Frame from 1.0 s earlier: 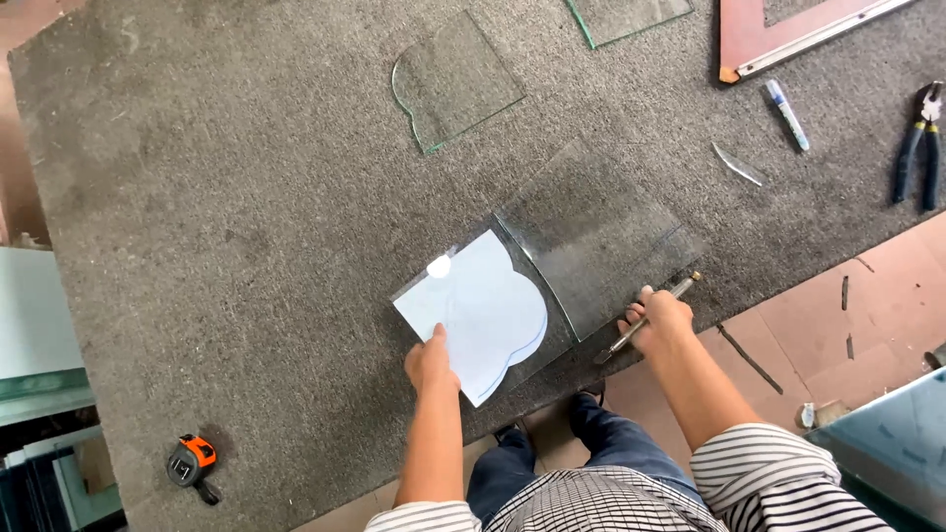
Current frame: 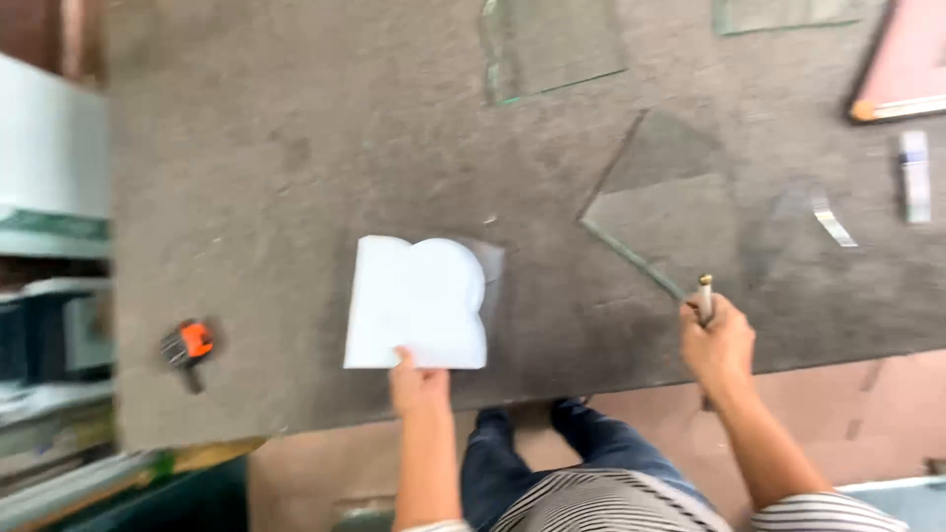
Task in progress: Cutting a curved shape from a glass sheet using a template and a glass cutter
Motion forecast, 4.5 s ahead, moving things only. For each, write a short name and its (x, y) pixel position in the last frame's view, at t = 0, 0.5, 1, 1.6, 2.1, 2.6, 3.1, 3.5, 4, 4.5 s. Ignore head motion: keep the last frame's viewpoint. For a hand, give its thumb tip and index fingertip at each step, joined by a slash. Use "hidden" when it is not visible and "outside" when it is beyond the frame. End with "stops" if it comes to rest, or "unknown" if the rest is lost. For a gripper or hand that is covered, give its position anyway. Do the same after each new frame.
large clear glass offcut with curved edge: (680, 207) (672, 194) (656, 201) stops
glass cutter with brass cap: (707, 337) (753, 276) (592, 336) (513, 326) (522, 324) (516, 321) (517, 320) (515, 322) (515, 323) (564, 309)
left hand: (400, 346)/(415, 344) (391, 355)/(401, 357) (341, 376)/(345, 377) (348, 310)/(347, 318) (350, 310)/(348, 315) (347, 311)/(346, 313) (349, 311)/(348, 314) (351, 311)/(350, 312) (351, 310)/(348, 311) (389, 391)/(364, 371)
right hand: (696, 309)/(693, 310) (714, 256)/(742, 272) (566, 324)/(566, 331) (486, 314)/(490, 322) (492, 315)/(496, 321) (492, 317)/(494, 318) (493, 316)/(495, 317) (489, 315)/(494, 317) (489, 316)/(494, 319) (540, 290)/(532, 315)

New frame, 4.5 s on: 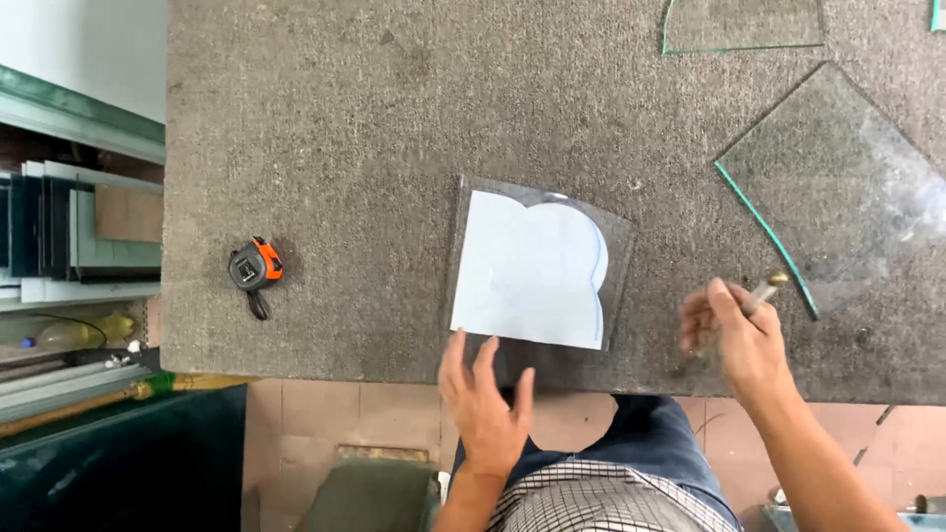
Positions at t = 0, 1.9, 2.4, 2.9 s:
glass cutter with brass cap: (741, 315) outside outside outside
left hand: (526, 371)/(492, 343) (857, 413)/(825, 395) unknown
right hand: (712, 288)/(689, 313) outside outside outside

